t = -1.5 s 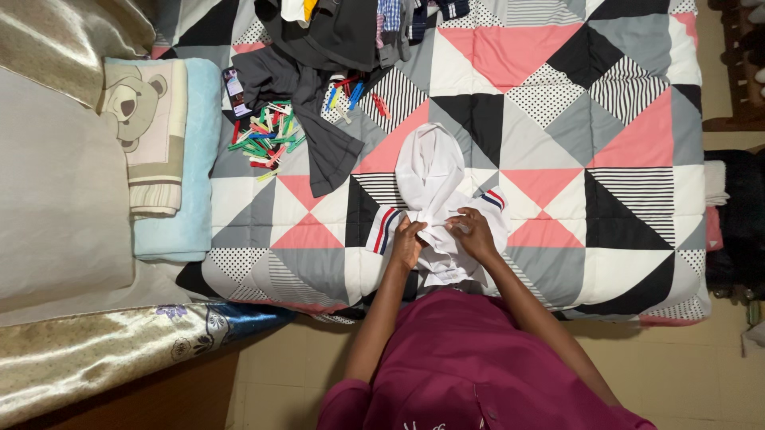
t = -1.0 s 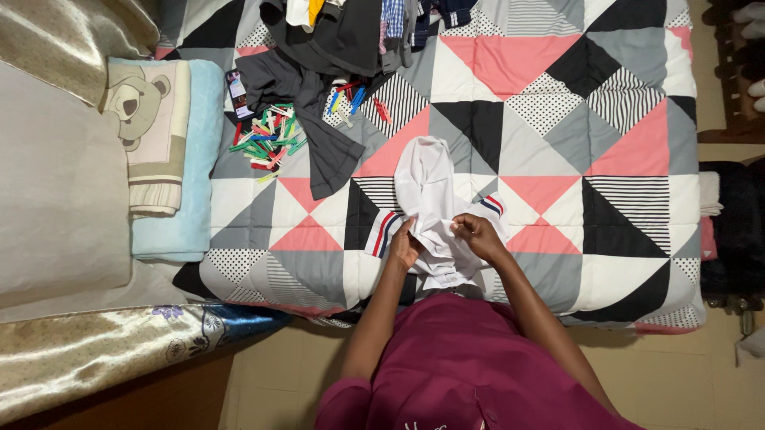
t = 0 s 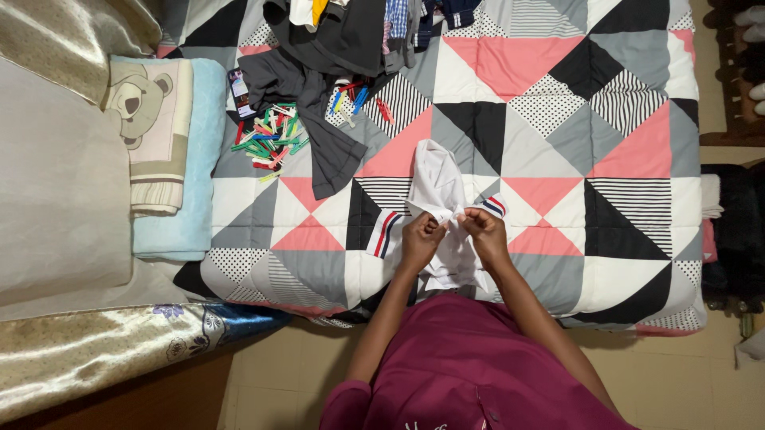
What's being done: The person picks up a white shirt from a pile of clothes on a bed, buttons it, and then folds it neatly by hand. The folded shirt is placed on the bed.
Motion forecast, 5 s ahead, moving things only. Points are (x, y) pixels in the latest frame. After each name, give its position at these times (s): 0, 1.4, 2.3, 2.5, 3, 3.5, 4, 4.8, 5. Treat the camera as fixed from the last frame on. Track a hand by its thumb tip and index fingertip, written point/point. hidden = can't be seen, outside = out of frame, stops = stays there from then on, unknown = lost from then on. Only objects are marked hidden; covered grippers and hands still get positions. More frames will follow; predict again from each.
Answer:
white shirt with striped cuffs: (441, 213) (441, 213) (441, 212) (446, 213) (452, 200) (450, 198) (453, 199) (456, 172) (449, 176)
left hand: (447, 225)/(442, 226) (450, 228)/(449, 225) (450, 225)/(451, 223) (440, 217)/(444, 215) (426, 237)/(412, 219) (406, 252)/(392, 259) (411, 240)/(412, 240) (338, 164)/(358, 158) (362, 133)/(378, 137)
right hand: (460, 218)/(459, 213) (458, 227)/(454, 224) (459, 224)/(463, 219) (464, 209)/(470, 207) (499, 155)/(505, 141) (500, 236)/(515, 237) (484, 236)/(483, 238) (602, 155)/(597, 143) (551, 117)/(538, 118)

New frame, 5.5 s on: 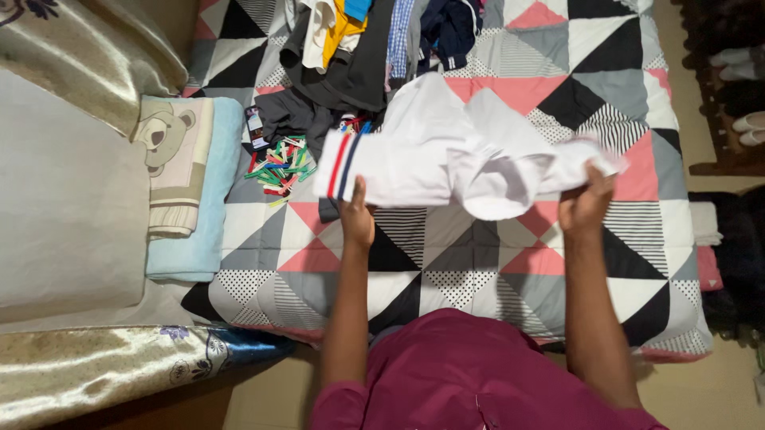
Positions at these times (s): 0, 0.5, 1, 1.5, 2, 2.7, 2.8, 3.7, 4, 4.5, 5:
white shirt with striped cuffs: (458, 149) (449, 198) (448, 200) (438, 203) (442, 200) (444, 203) (444, 203) (443, 203) (447, 208) (448, 237) (453, 242)
left hand: (357, 179)/(366, 173) (380, 257)/(374, 270) (447, 265)/(433, 252) (433, 276)/(423, 268) (367, 248)/(338, 249) (365, 245)/(360, 241) (358, 250)/(350, 250) (411, 271)/(414, 267) (412, 276)/(418, 271) (416, 263)/(418, 255) (402, 196)/(408, 184)
right hand: (588, 161)/(594, 141) (515, 254)/(519, 260) (465, 271)/(479, 250) (464, 273)/(465, 258) (534, 250)/(530, 254) (551, 235)/(549, 238) (554, 239)/(552, 244) (498, 281)/(490, 268) (505, 269)/(490, 253) (482, 257)/(474, 247) (502, 188)/(498, 175)

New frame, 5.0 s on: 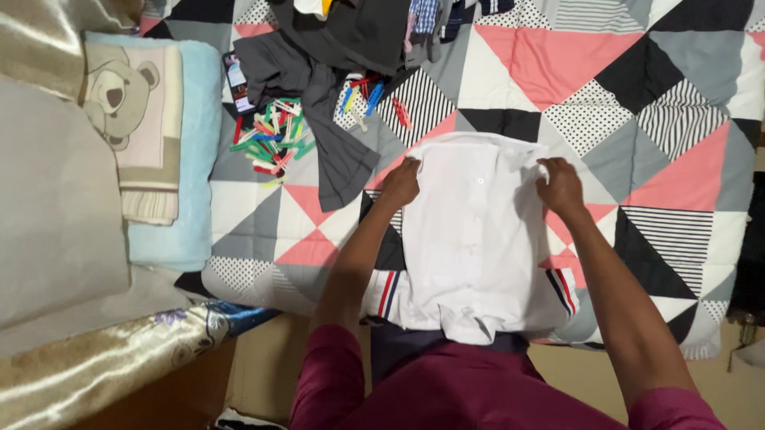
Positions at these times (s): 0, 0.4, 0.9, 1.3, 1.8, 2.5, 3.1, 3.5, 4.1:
white shirt with striped cuffs: (471, 242) (473, 241) (460, 240) (456, 245) (456, 246) (455, 240) (449, 246) (456, 257) (449, 270)
left hand: (413, 176)/(420, 159) (411, 173)/(417, 155) (378, 169)/(380, 162) (429, 175)/(419, 163) (424, 165)/(425, 162) (448, 156)/(442, 156) (385, 224)/(375, 224) (388, 211)/(383, 211) (376, 225)/(378, 222)
right hand: (541, 181)/(539, 161) (540, 171)/(526, 154) (540, 150)/(534, 146) (472, 163)/(487, 165) (481, 161)/(478, 161) (484, 196)/(478, 188) (513, 199)/(531, 191) (513, 199)/(518, 202) (496, 218)/(507, 226)

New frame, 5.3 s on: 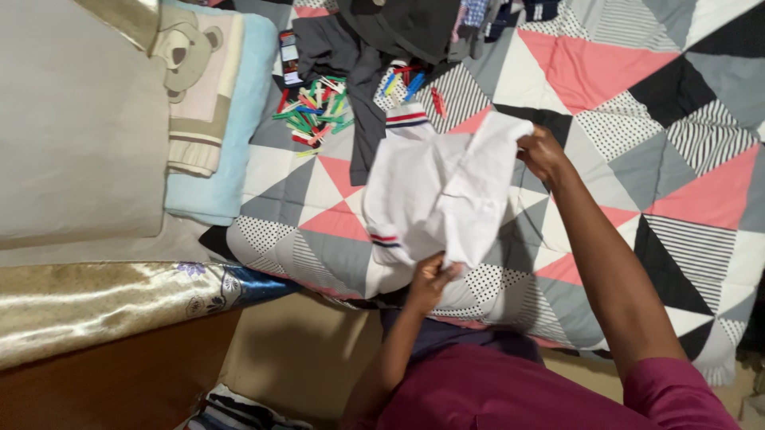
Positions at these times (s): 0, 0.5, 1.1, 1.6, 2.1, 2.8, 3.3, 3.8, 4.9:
white shirt with striped cuffs: (439, 195) (476, 234) (475, 234) (471, 236) (482, 246) (492, 240) (495, 224) (496, 228) (498, 237)
left hand: (458, 267)/(458, 266) (535, 326)/(539, 319) (538, 303)/(524, 296) (553, 311)/(550, 296) (507, 218)/(511, 203) (427, 148)/(427, 148) (442, 141)/(425, 125) (467, 248)/(463, 230) (466, 312)/(462, 303)
right hand: (515, 141)/(506, 128) (579, 196)/(573, 192) (566, 206)/(574, 188) (556, 223)/(574, 196) (607, 222)/(610, 221) (605, 207)/(602, 207) (600, 191)/(631, 185) (538, 247)/(551, 227) (568, 323)/(570, 322)

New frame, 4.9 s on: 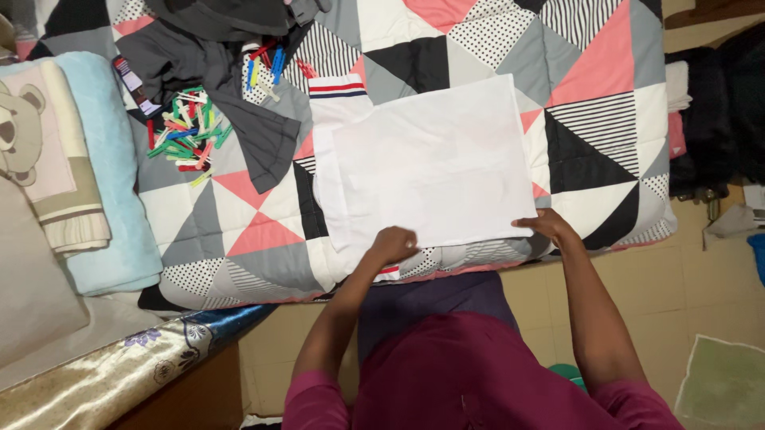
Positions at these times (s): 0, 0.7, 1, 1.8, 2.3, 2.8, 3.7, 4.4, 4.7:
white shirt with striped cuffs: (421, 170) (419, 165) (415, 171) (415, 170) (417, 172) (418, 173) (411, 125) (420, 129) (425, 130)
left hand: (417, 252)/(412, 246) (413, 205)/(397, 180) (361, 201)/(333, 184) (377, 203)/(365, 185) (326, 124)/(301, 116) (327, 118)/(326, 124) (395, 131)/(379, 107) (357, 199)/(329, 182) (368, 215)/(344, 210)
right hand: (510, 223)/(515, 221) (442, 201)/(453, 179) (465, 199)/(479, 175) (457, 189)/(473, 166) (501, 103)/(509, 106) (485, 108)/(482, 119) (413, 130)/(428, 107) (517, 157)/(557, 142) (530, 162)/(530, 167)

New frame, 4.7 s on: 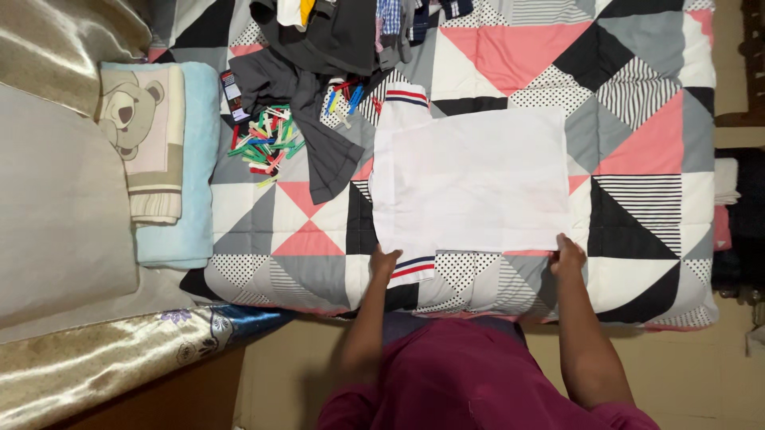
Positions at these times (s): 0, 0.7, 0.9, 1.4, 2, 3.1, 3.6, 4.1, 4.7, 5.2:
white shirt with striped cuffs: (466, 183) (461, 188) (463, 192) (470, 212) (471, 209) (468, 194) (474, 190) (465, 195) (468, 195) (470, 222)
left hand: (402, 249)/(380, 241) (397, 253)/(386, 258) (394, 262)/(389, 263) (398, 287)/(387, 291) (390, 257)/(396, 261) (388, 205)/(406, 201) (390, 233)/(376, 228) (393, 241)/(388, 238) (391, 238)/(387, 241) (388, 270)/(386, 271)
right hand: (560, 227)/(560, 233) (562, 230)/(558, 236) (567, 235)/(563, 240) (580, 259)/(569, 265) (589, 252)/(578, 259) (577, 222)/(570, 226) (582, 238)/(580, 245) (555, 232)/(552, 241) (555, 226)/(553, 236) (559, 255)/(559, 261)

